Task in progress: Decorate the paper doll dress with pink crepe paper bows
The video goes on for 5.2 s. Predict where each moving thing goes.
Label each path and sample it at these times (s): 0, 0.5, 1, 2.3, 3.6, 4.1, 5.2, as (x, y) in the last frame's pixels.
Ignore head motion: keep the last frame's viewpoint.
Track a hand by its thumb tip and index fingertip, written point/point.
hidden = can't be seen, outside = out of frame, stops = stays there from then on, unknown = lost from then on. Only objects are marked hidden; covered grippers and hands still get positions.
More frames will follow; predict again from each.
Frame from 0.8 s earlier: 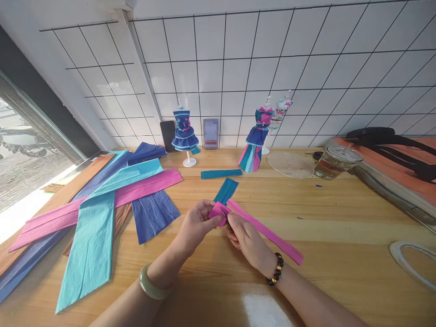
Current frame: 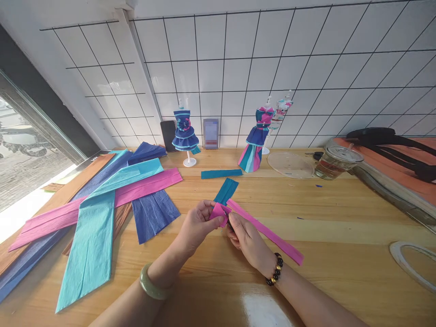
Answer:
left hand: (228, 217)/(222, 210) (226, 217)/(221, 209) (225, 217)/(219, 208) (223, 216)/(216, 205) (221, 212)/(216, 205) stops
right hand: (230, 214)/(233, 233) (231, 214)/(233, 232) (231, 213)/(232, 232) (230, 214)/(226, 229) stops

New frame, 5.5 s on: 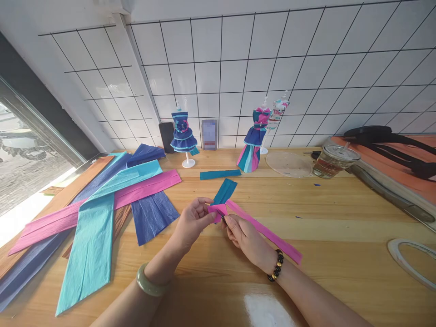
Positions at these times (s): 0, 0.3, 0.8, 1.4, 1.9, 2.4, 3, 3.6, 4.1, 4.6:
left hand: (219, 213)/(213, 203) (217, 213)/(213, 204) (218, 214)/(215, 203) (219, 215)/(215, 202) (220, 216)/(218, 203) (219, 215)/(215, 202) (209, 207)/(204, 195) (221, 218)/(226, 216) (218, 216)/(224, 222) (217, 217)/(223, 220)
right hand: (227, 216)/(223, 231) (227, 216)/(223, 231) (227, 216)/(223, 231) (227, 217)/(224, 233) (227, 215)/(231, 233) (226, 216)/(229, 235) (233, 209)/(223, 220) (227, 214)/(227, 231) (226, 217)/(221, 231) (226, 215)/(223, 233)

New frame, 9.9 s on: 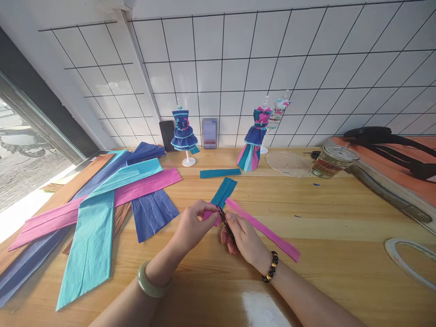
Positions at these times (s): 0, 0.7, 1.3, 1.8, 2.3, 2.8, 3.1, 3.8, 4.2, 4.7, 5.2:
small folded pink crepe paper piece: (211, 216) (209, 216) (208, 213) (213, 218) (216, 217) (219, 216) stops
black and yellow thread snips: (226, 224) (225, 223) (229, 221) (242, 210) (255, 200) (244, 206) (241, 209) (253, 201) (244, 209) (249, 204) (256, 199)
left hand: (216, 214)/(221, 213) (214, 213)/(218, 217) (213, 211)/(215, 213) (219, 215)/(223, 220) (220, 215)/(225, 214) (222, 215)/(216, 200) (225, 221)/(221, 205) (224, 224)/(221, 207) (227, 226)/(224, 208) stops
right hand: (227, 213)/(224, 234) (227, 211)/(223, 229) (230, 208)/(221, 220) unknown

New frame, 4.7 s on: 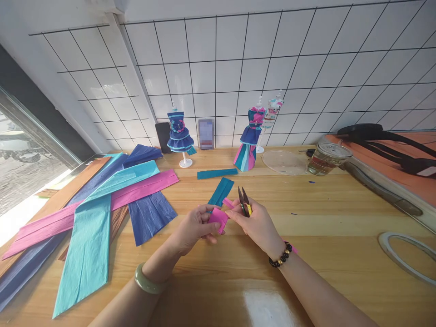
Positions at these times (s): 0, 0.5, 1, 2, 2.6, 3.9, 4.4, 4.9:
small folded pink crepe paper piece: (219, 220) (217, 218) (217, 222) (210, 213) (209, 207) (215, 218) stops
black and yellow thread snips: (245, 203) (252, 198) (237, 212) (223, 218) stops
left hand: (223, 225)/(222, 212) (222, 224)/(221, 210) (224, 226)/(223, 214) (212, 208)/(215, 211) (211, 208)/(211, 206) (221, 217)/(216, 204) stops
right hand: (227, 209)/(235, 208) (240, 198)/(242, 191) (226, 215)/(224, 205) (224, 215)/(222, 222) (225, 215)/(227, 230) stops

